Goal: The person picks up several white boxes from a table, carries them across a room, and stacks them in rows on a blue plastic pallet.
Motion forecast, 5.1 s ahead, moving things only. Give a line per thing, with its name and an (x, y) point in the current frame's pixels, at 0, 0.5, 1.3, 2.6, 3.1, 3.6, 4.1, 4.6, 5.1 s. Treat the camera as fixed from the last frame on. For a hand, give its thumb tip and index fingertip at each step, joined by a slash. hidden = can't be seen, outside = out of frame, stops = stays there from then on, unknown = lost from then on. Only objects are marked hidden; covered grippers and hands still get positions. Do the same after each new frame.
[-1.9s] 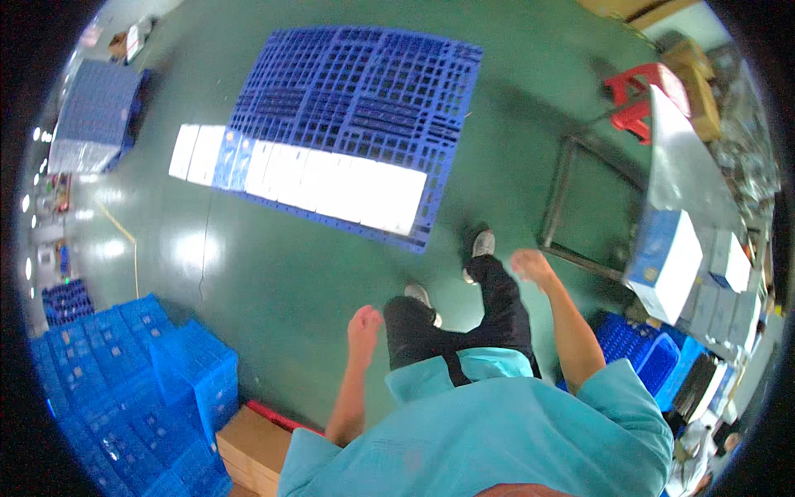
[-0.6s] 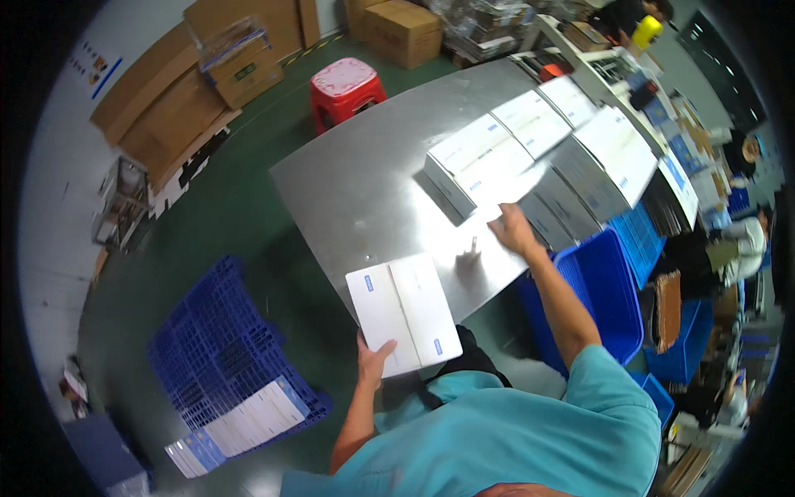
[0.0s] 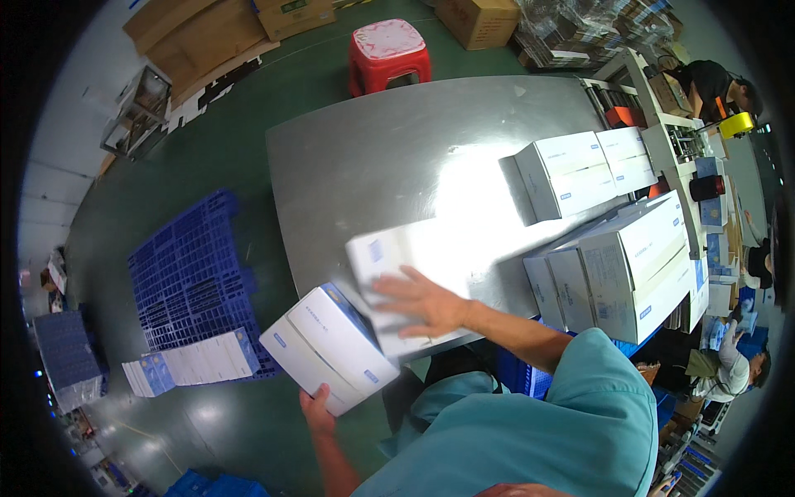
white box with blue sides: (329, 348) (322, 347) (315, 339) (195, 424) (179, 379) (174, 374) (172, 367) stops
white box with blue sides: (407, 283) (393, 292) (398, 290) (214, 405) (194, 368) (190, 371) (187, 367) stops
white box with blue sides: (566, 174) (557, 185) (457, 250) (194, 412) (189, 375) (194, 379) (196, 372) (197, 370) (215, 351)
left hand: (323, 386)/(311, 369) (337, 371)/(290, 371) (334, 360)/(290, 357) (195, 445)/(198, 433) (177, 392)/(180, 383) (175, 383)/(178, 379) (170, 376)/(175, 374) (168, 375)/(174, 374) (185, 385)/(193, 376)
right hand: (405, 337)/(383, 306) (508, 186)/(539, 167) (491, 219)/(506, 210) (253, 367)/(281, 351) (221, 346)/(237, 336) (227, 367)/(233, 356) (221, 363)/(232, 350) stops

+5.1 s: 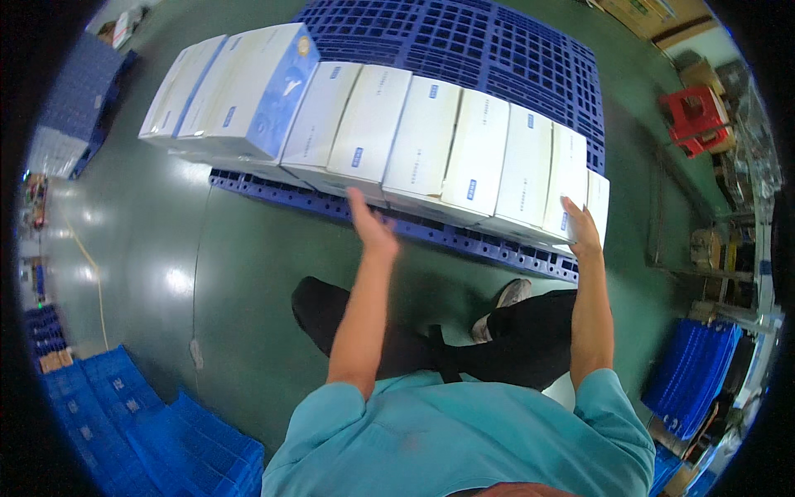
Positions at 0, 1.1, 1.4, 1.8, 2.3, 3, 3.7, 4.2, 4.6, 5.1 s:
white box with blue sides: (348, 128) (345, 124) (349, 107) stops
left hand: (352, 191)/(360, 191) (312, 176)/(331, 149) (332, 185)/(340, 185) (348, 193)/(371, 197) (164, 221)/(153, 232) (176, 106)/(198, 117) (176, 226)/(190, 245) (347, 347)/(329, 348) (505, 288)/(470, 290) (721, 247)/(710, 239)
right hand: (567, 200)/(567, 198) (558, 199)/(565, 194) (566, 196)/(570, 193) (551, 203)/(564, 201) (351, 176)/(375, 164) (235, 116)/(296, 79) (234, 106)/(266, 97) (595, 471)/(587, 472) (610, 482)/(601, 481) (613, 466)/(603, 476)

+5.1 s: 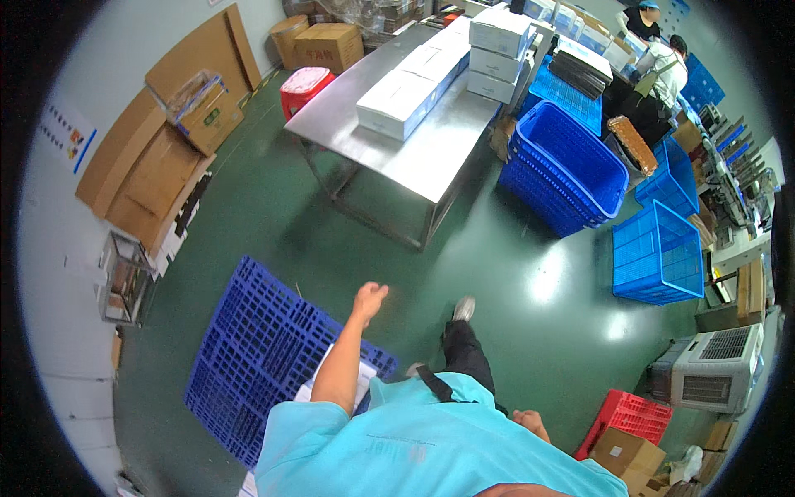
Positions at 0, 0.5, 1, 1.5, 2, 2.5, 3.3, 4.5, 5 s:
white box with blue sides: (396, 103) (409, 89) (410, 166) (358, 371) (344, 382) (356, 374) (348, 370) stops
white box with blue sides: (430, 65) (430, 65) (430, 65) (430, 65) (430, 65) (430, 65) (430, 65) (407, 123) (394, 147)
white box with blue sides: (453, 40) (453, 40) (453, 40) (453, 40) (453, 40) (453, 40) (453, 40) (432, 74) (426, 130)
left hand: (385, 289)/(381, 290) (418, 125)/(398, 104) (405, 205)/(380, 223) (384, 380)/(385, 377) (382, 405)/(379, 394) (387, 402)/(388, 391) (394, 399)/(400, 401) (397, 174)/(363, 177) (392, 196)/(368, 217)
right hand: (515, 411)/(516, 421) (546, 254)/(549, 261) (415, 150)/(428, 145) (340, 353)/(336, 341) (317, 364)/(321, 359) (324, 360)/(338, 357) (479, 264)/(484, 265) (413, 81)/(412, 68) (422, 97)/(410, 85)

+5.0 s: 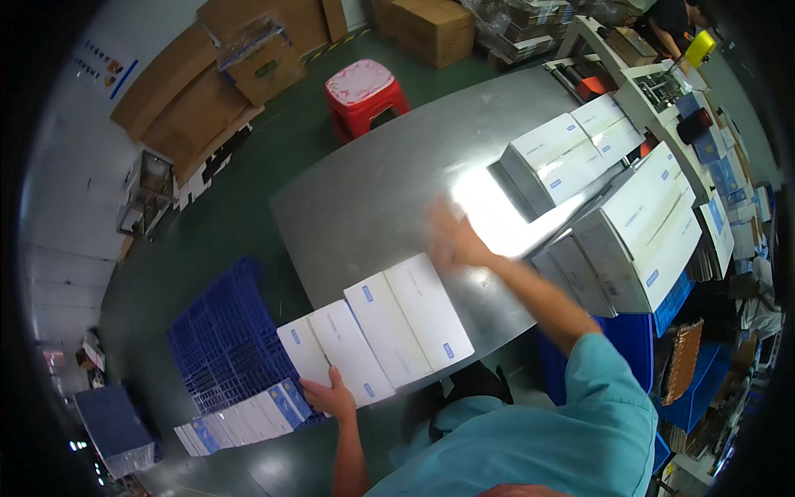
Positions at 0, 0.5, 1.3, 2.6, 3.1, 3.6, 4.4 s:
white box with blue sides: (335, 357) (333, 359) (329, 364) (261, 477) (220, 462) (223, 436) (213, 444)
white box with blue sides: (409, 319) (409, 319) (407, 324) (287, 449) (236, 441) (237, 428) (225, 432)
white box with blue sides: (553, 162) (496, 212) (475, 286) (279, 455) (230, 438) stops
left hand: (334, 371)/(300, 383) (342, 368)/(304, 381) (337, 367)/(302, 380) (273, 488)/(275, 478) (231, 471)/(233, 464) (229, 456)/(231, 450) (214, 450)/(221, 443)
right hand: (443, 253)/(435, 224) (493, 253)/(509, 217) (496, 282)/(518, 252) (337, 409)/(351, 390) (264, 417)/(277, 404) (273, 417)/(283, 411) (259, 418)/(269, 411)

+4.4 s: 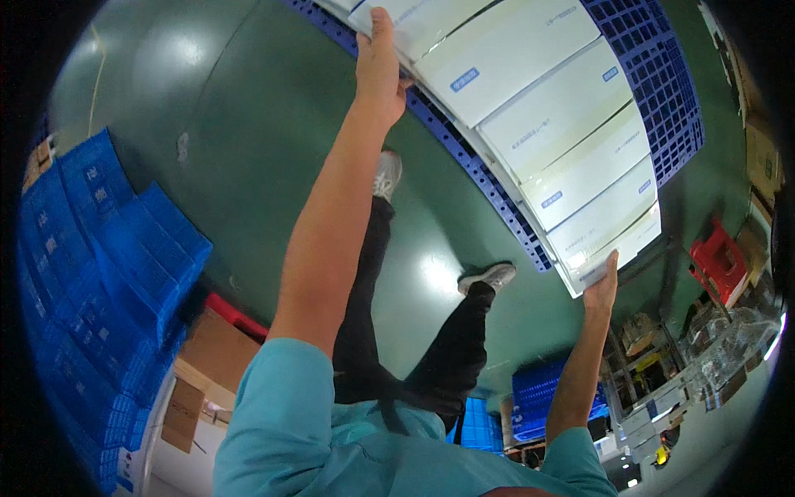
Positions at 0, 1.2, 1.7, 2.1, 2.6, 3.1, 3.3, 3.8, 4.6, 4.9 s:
white box with blue sides: (484, 47) (485, 22) stops
white box with blue sides: (605, 217) (595, 199) (593, 202) stops
white box with blue sides: (662, 390) (662, 390) (662, 390) (662, 390) (662, 390) (662, 390) (662, 390) (662, 390) (652, 367) (626, 366)
left hand: (380, 19)/(390, 24) (494, 180)/(510, 178) (507, 173)/(525, 165) (404, 106)/(415, 114) (359, 189)/(355, 200) (486, 341)/(468, 338) (574, 302)/(559, 296) (671, 361)/(671, 352) (638, 396)/(636, 389) (628, 405)/(624, 390)
right hand: (614, 253)/(606, 244) (656, 201)/(667, 195) (634, 209)/(652, 197) (614, 246)/(611, 243) (575, 296)/(577, 285) (512, 418)/(507, 419) (531, 424)/(525, 420) (559, 409)/(550, 407) (669, 396)/(674, 394) (657, 400)/(654, 398)

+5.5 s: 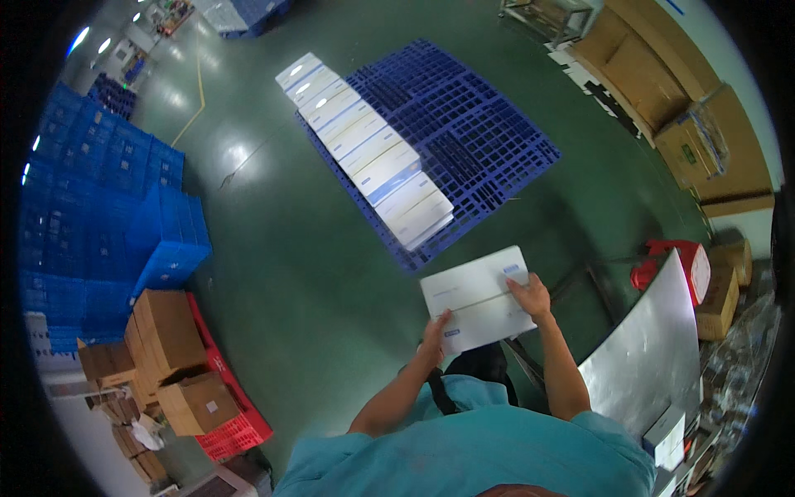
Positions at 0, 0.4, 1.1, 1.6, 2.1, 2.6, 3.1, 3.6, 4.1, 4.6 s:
white box with blue sides: (478, 299) (409, 202) (413, 217) (417, 209) stops
white box with blue sides: (671, 446) (671, 446) (671, 446) (671, 446) (671, 446) (671, 446) (671, 446) (648, 410) (627, 393) (606, 384)
white box with blue sides: outside outside outside outside outside outside (656, 456) (613, 376) (619, 375) (619, 370)
left hand: (448, 313)/(451, 311) (384, 234)/(392, 237) (373, 245)/(385, 249) (388, 323)/(392, 328) (433, 298)/(422, 304) (664, 440)/(659, 436) (648, 433)/(650, 421) (587, 382)/(594, 353) (601, 387)/(611, 357) (588, 419)/(611, 385)
right hand: (509, 284)/(525, 283) (429, 196)/(438, 192) (440, 196)/(441, 205) (511, 275)/(516, 279) (491, 456)/(482, 458) outside (627, 479)/(634, 480) (662, 378)/(670, 376) (628, 425)/(646, 419) (618, 420)/(618, 422)

